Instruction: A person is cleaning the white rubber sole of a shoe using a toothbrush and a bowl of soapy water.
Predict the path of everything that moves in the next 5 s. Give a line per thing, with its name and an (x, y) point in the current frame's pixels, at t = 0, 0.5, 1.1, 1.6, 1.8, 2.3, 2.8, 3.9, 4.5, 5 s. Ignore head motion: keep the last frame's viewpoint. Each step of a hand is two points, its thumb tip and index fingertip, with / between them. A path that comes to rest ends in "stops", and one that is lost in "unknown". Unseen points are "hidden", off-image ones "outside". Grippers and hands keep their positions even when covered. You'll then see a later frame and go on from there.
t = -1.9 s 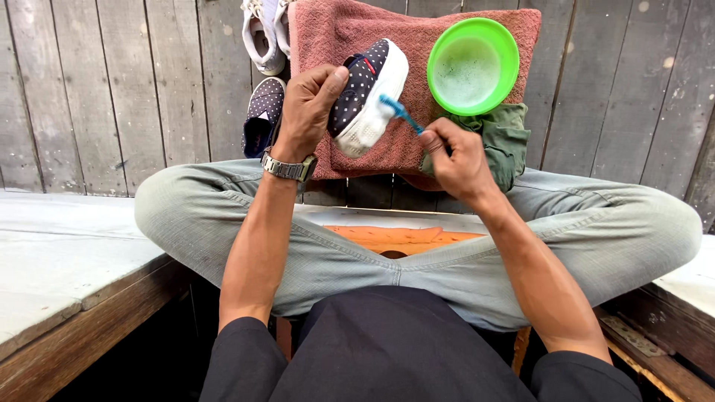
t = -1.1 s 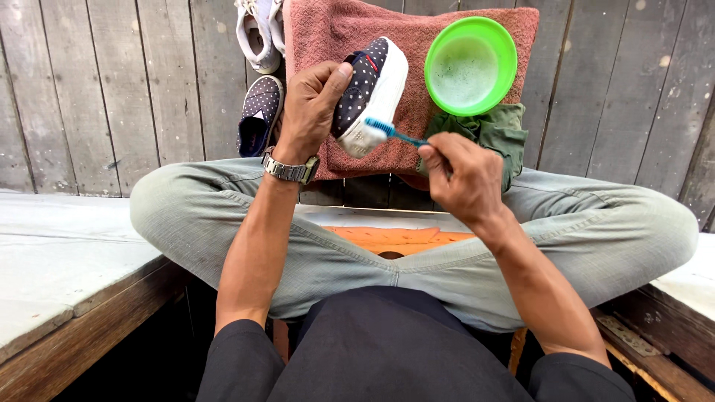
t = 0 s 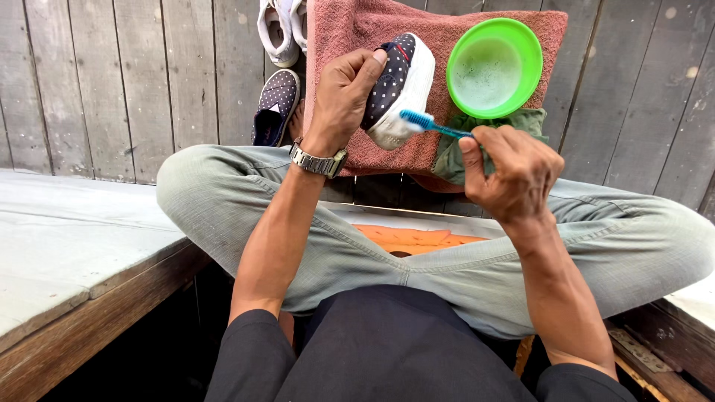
blue toothbrush: (450, 132) (437, 147) (434, 151) (453, 137) (441, 142) (431, 143) (440, 126) (437, 135) (413, 159) (441, 132)
left hand: (382, 56)/(384, 80) (382, 58)/(387, 78) (385, 58)/(387, 80) (377, 55)/(383, 72) (378, 58)/(385, 74) (375, 57)/(376, 80) (374, 58)/(377, 80) (367, 60)/(367, 83) (372, 60)/(374, 84) (373, 62)/(371, 89)
right hand: (467, 135)/(473, 139) (454, 149)/(464, 157) (448, 152)/(462, 160) (467, 140)/(478, 151) (454, 145)/(467, 152) (447, 150)/(451, 152) (453, 137)/(456, 146) (452, 146)/(454, 148) (429, 167)/(440, 170) (454, 145)/(456, 152)

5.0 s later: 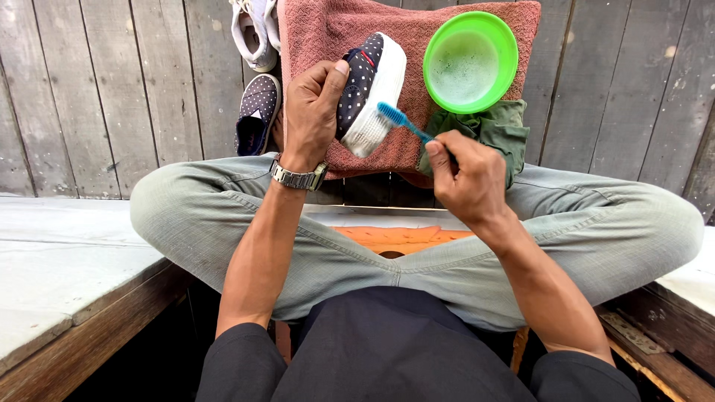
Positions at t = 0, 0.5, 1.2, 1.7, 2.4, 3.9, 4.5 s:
navy polka-dot shoe with white sole: (370, 94) (366, 93) (359, 96) (356, 96) (361, 97) (361, 97) (352, 101)
blue toothbrush: (419, 132) (409, 126) (407, 111) (397, 121) (412, 97) (405, 117) (423, 89)
left hand: (345, 66)/(345, 93) (338, 66)/(341, 86) (328, 72)/(326, 95) (326, 75)/(329, 93) (333, 71)/(337, 90) (335, 72)/(335, 92) (317, 67)/(320, 83)
right hand: (433, 144)/(436, 151) (421, 135)/(423, 147) (417, 122)/(423, 131) (405, 128)/(412, 140) (423, 106)/(421, 127) (413, 126)/(417, 135) (437, 108)/(426, 121)

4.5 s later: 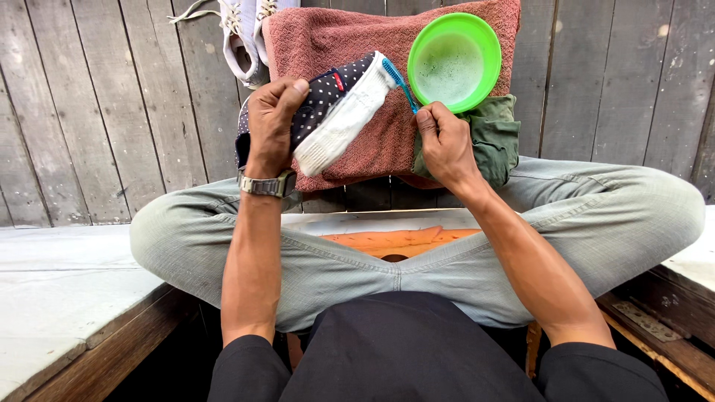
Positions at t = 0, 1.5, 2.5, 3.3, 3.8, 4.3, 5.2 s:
navy polka-dot shoe with white sole: (338, 112) (329, 123) (341, 119) (341, 122) (337, 123) (342, 119) (352, 118)
blue toothbrush: (408, 94) (393, 120) (374, 156) (393, 130) (392, 132) (392, 130) (383, 158)
left hand: (302, 83)/(306, 98) (302, 82)/(288, 110) (287, 77)/(310, 89) (293, 74)/(312, 92) (291, 76)/(309, 97) (290, 83)/(308, 97) (299, 92)/(321, 100)
right hand: (423, 111)/(414, 125) (404, 134)/(410, 147) (381, 178)/(381, 193) (402, 146)/(403, 156) (401, 146)/(405, 156) (391, 145)/(386, 162) (381, 174)/(367, 190)

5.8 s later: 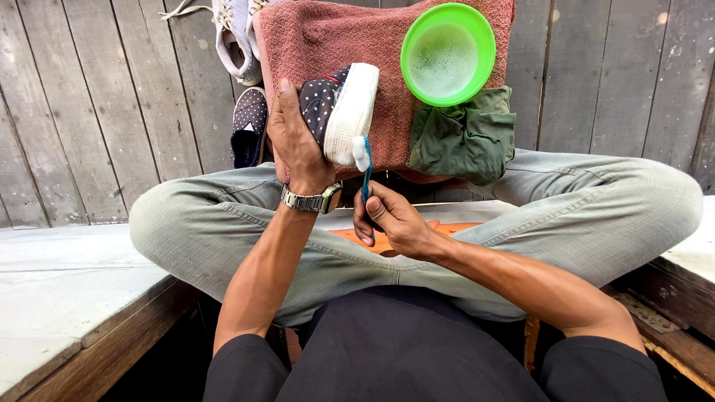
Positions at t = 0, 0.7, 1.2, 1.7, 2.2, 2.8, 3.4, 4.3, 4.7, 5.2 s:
navy polka-dot shoe with white sole: (340, 112) (344, 116) (343, 117) (345, 119) (360, 119) (366, 118) (352, 109) (354, 106) (354, 103) (361, 103)
blue toothbrush: (368, 180) (391, 145) (393, 143) (406, 128) (407, 142) (412, 137) (394, 162) (396, 159) (408, 156) (401, 157)
left hand: (285, 84)/(308, 92) (292, 76)/(316, 91) (292, 74)/(316, 92) (294, 73)/(320, 91) (319, 73)/(342, 94) (328, 69)/(352, 89) (302, 61)/(328, 75) (303, 66)/(330, 72) (302, 66)/(323, 66) (311, 64)/(331, 67)
right hand: (368, 198)/(355, 216) (406, 151)/(405, 150) (411, 145)/(411, 145) (429, 116)/(421, 124) (430, 115)/(424, 129) (434, 113)/(431, 117) (411, 157)/(427, 161) (410, 161)/(426, 159) (426, 159)/(440, 159) (419, 161)/(434, 158)

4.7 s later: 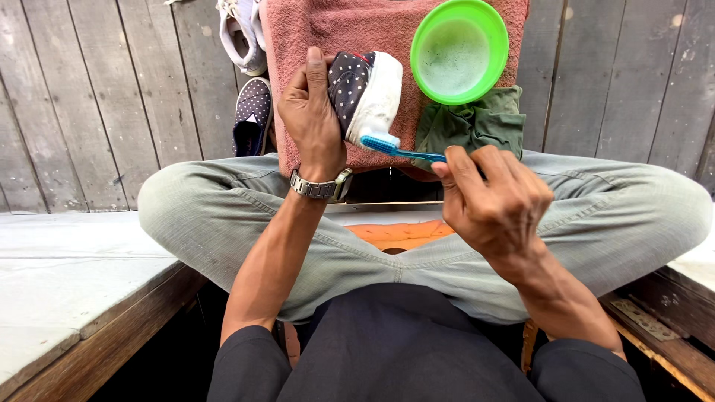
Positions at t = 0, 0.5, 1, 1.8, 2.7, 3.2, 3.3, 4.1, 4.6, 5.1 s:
navy polka-dot shoe with white sole: (364, 98) (372, 98) (370, 97) (366, 103) (349, 107) (341, 109) (338, 109) (332, 110) stops
blue toothbrush: (420, 155) (413, 156) (410, 162) (420, 141) (391, 136) (380, 143) (385, 135) (383, 134) (379, 136) (391, 121)
left hand: (313, 58)/(334, 59) (322, 56)/(342, 59) (320, 55)/(340, 54) (308, 64)/(337, 67) (251, 73)/(301, 64) (240, 79)/(290, 70) (236, 79)/(288, 69) (235, 80)/(292, 67) (230, 79)/(291, 66) (231, 74)/(291, 63)
right hand: (439, 159)/(452, 159) (431, 160)/(446, 157) (427, 166)/(439, 159) (437, 156)/(441, 145) (407, 157)/(409, 163) (396, 160)/(399, 166) (399, 152)/(403, 160) (398, 156)/(399, 149) (394, 158)/(394, 153) (403, 142)/(405, 141)

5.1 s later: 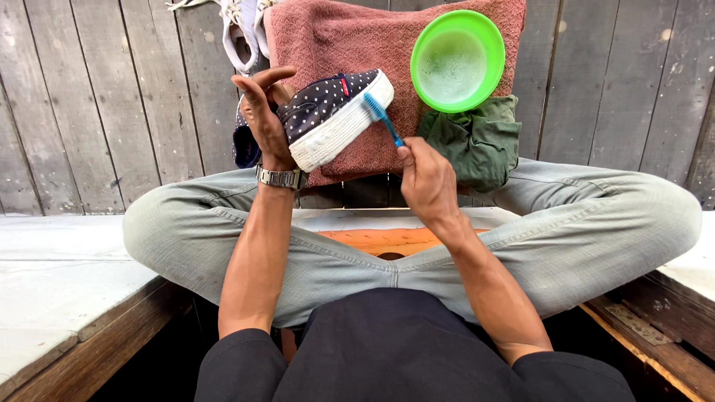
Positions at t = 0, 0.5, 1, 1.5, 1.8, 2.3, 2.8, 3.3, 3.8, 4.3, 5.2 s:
navy polka-dot shoe with white sole: (334, 116) (331, 116) (329, 116) (331, 115) (331, 114) (329, 114) (330, 113) (329, 113) (327, 113) (325, 112) (319, 115)
blue toothbrush: (391, 128) (393, 129) (400, 117) (385, 129) (385, 130) (397, 117) (382, 129) (391, 121) (380, 128) (391, 120) (376, 129)
left hand: (237, 81)/(295, 71) (236, 79)/(287, 71) (234, 78)/(284, 69) (234, 78)/(284, 68) (237, 78)/(284, 68) (234, 76)/(282, 65) (236, 76)/(282, 66) (234, 76)/(281, 66) (231, 76)/(278, 63) (228, 77)/(274, 62) (226, 80)/(266, 69)
right hand: (402, 149)/(404, 148) (403, 146)/(406, 147) (408, 139)/(410, 142) (396, 149)/(398, 150) (395, 151)/(398, 151) (405, 136)/(407, 140) (393, 151)/(394, 150) (401, 142)/(403, 143) (392, 149)/(393, 147) (400, 140)/(402, 143) (386, 148)/(387, 146)

